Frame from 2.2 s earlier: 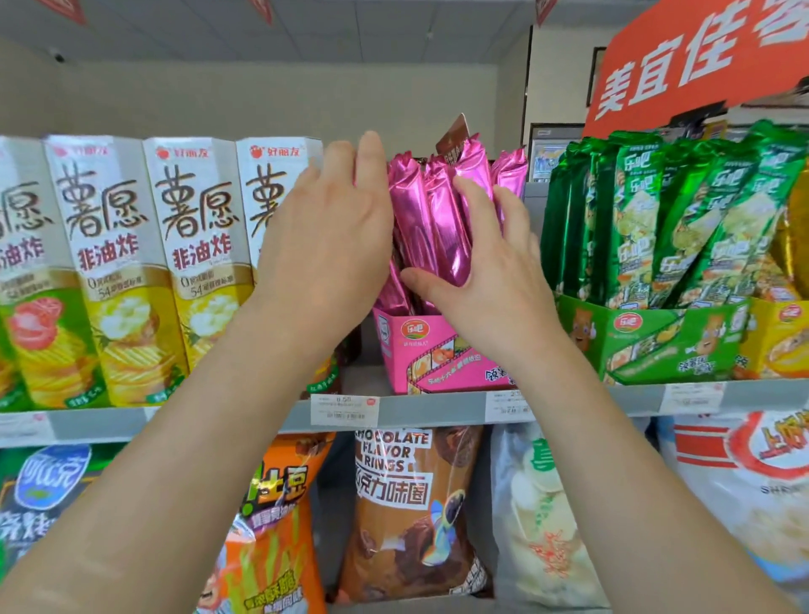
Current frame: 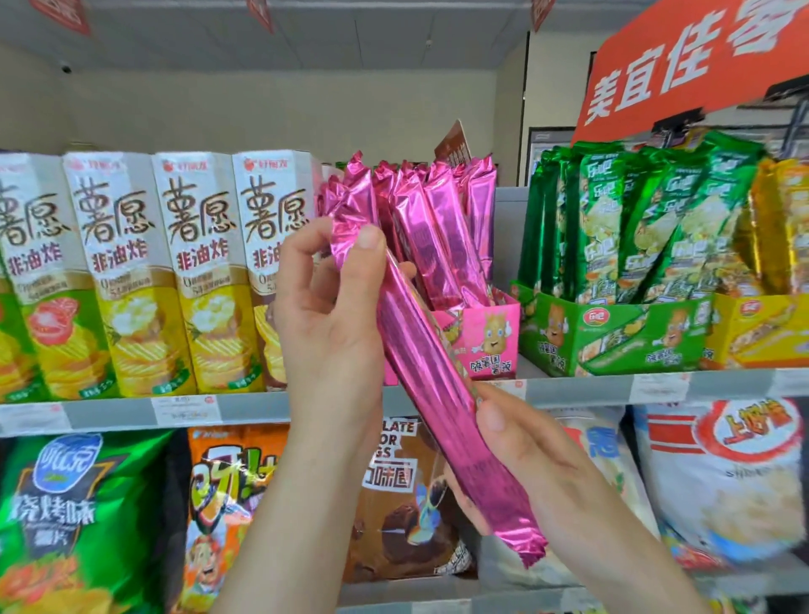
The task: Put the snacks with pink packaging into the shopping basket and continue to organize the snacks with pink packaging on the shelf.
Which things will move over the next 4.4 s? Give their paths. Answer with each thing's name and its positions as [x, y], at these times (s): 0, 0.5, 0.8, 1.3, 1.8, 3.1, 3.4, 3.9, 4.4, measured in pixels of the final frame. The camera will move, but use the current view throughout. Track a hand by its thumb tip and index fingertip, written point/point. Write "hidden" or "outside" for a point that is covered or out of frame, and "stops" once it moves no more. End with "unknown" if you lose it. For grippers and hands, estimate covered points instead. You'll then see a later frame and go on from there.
pink foil snack pack: [436, 386] [452, 406] [451, 391] [473, 396] [483, 369] [654, 97] [557, 137] [464, 213] [415, 201]
pink display box of snack packs: [470, 337] [470, 337] [470, 337] [470, 337] [470, 337] [495, 332] [467, 339] [465, 332] [454, 345]
left hand: [375, 234]/[367, 223] [371, 246]/[427, 240] [413, 267]/[411, 248] [409, 271]/[438, 274] [432, 248]/[399, 194] [506, 312]/[493, 286] [465, 316]/[460, 310] [466, 328]/[426, 319] [429, 246]/[400, 212]

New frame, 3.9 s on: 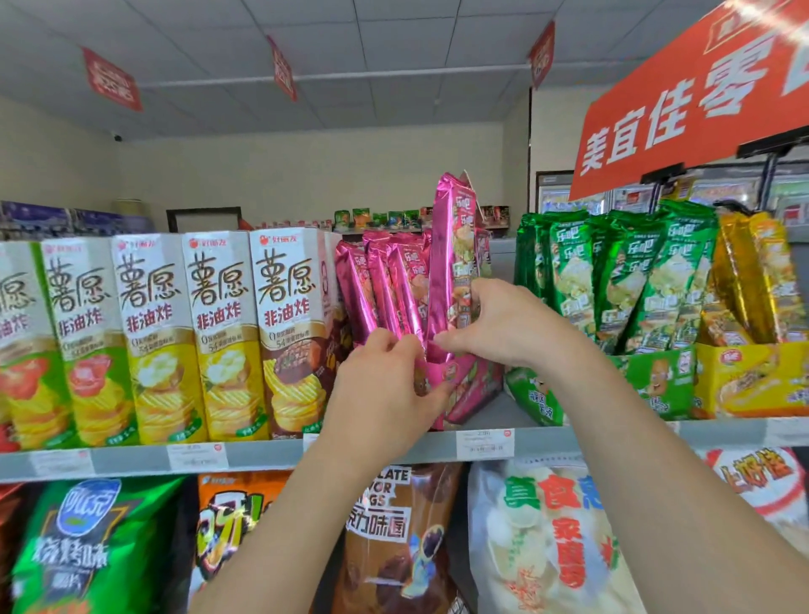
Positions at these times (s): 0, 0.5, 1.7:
pink foil snack pack: [453, 272] [406, 264] [443, 278]
pink display box of snack packs: [453, 384] [442, 396] [468, 396]
left hand: [454, 379]/[418, 370] [418, 305]/[391, 275] [441, 353]/[409, 329]
right hand: [429, 336]/[462, 295] [421, 348]/[431, 343] [484, 366]/[478, 354]

